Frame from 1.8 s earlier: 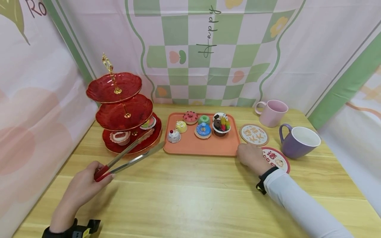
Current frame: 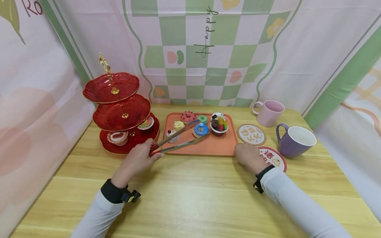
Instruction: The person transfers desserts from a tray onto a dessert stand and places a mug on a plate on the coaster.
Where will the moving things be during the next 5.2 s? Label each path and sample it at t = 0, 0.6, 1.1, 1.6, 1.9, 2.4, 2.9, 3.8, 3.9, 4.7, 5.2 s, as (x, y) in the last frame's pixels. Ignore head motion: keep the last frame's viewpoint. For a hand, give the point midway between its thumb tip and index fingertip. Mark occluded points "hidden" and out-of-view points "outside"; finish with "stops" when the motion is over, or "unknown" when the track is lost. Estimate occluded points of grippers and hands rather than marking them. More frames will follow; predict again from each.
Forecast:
metal tongs with red handle: (174, 142) (183, 139) (192, 137) (195, 136) (196, 135) (197, 134) (197, 134) (189, 134) (188, 134) (172, 141) (157, 143)
chocolate fruit cupcake: (219, 126) (219, 126) (219, 126) (219, 126) (219, 126) (219, 125) (218, 125) (213, 123) (212, 122) (198, 127) (183, 128)
left hand: (165, 153) (177, 149) (186, 146) (190, 144) (191, 143) (194, 142) (194, 141) (187, 142) (185, 142) (167, 151) (151, 156)

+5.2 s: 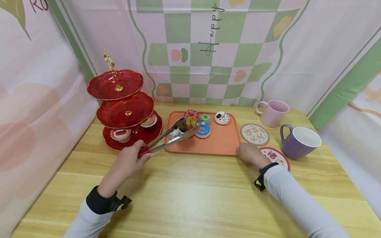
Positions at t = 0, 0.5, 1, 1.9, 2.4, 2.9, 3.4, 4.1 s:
metal tongs with red handle: (160, 141) (141, 144) (130, 147) (118, 150) (115, 152) (116, 152) (113, 152) (105, 163)
chocolate fruit cupcake: (186, 126) (168, 125) (155, 125) (140, 130) (138, 132) stops
left hand: (154, 154) (136, 157) (125, 159) (111, 166) (108, 168) (109, 168) (107, 167) (97, 178)

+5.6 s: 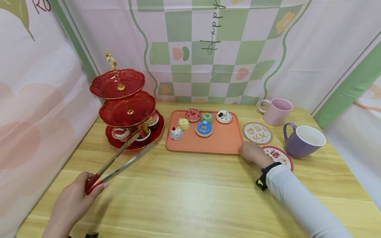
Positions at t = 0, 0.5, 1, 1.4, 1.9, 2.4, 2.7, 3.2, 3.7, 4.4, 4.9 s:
metal tongs with red handle: (113, 167) (127, 163) (140, 158) (153, 152) (165, 147) (177, 142) (179, 140) (182, 139) (182, 139) (178, 138) (166, 135)
blue frosted donut: (204, 128) (204, 128) (204, 128) (204, 128) (204, 128) (204, 128) (204, 128) (205, 127) (206, 128) (201, 124) (194, 116)
left hand: (107, 183) (121, 176) (132, 171) (143, 166) (157, 158) (169, 152) (172, 149) (176, 148) (178, 148) (172, 149) (162, 146)

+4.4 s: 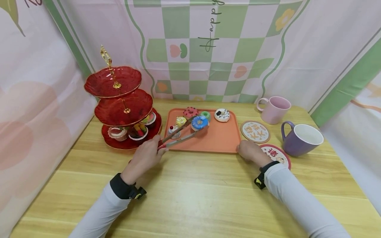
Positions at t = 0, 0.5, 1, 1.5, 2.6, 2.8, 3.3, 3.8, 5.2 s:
metal tongs with red handle: (176, 138) (164, 134) (155, 133) (146, 130) (124, 119) (121, 119) (117, 121) (118, 123) (134, 122)
blue frosted donut: (199, 123) (192, 115) (185, 111) (176, 108) (150, 94) (146, 92) (139, 96) (140, 99) (140, 102)
left hand: (170, 148) (160, 146) (151, 143) (140, 141) (118, 133) (115, 133) (111, 136) (113, 138) (127, 139)

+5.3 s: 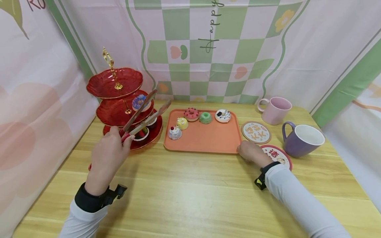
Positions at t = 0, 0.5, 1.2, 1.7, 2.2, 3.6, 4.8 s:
metal tongs with red handle: (138, 122) (145, 123) (155, 126) (162, 127) (165, 127) (172, 127) (174, 124)
left hand: (131, 139) (138, 138) (148, 141) (156, 139) (159, 138) (168, 137) (169, 134)

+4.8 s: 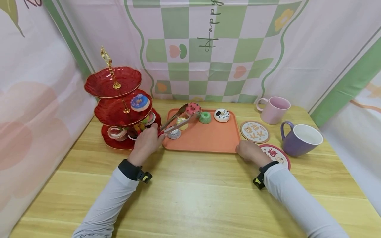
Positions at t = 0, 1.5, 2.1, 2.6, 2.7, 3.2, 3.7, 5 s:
metal tongs with red handle: (173, 124) (155, 134) (147, 138) (142, 141) (140, 141) (129, 141) (114, 140) (82, 141)
pink sprinkled donut: (193, 109) (181, 117) (175, 118) (172, 118) (171, 117) (163, 112) (149, 107) (113, 108)
left hand: (167, 134) (149, 147) (141, 152) (136, 155) (134, 154) (123, 154) (108, 156) (71, 160)

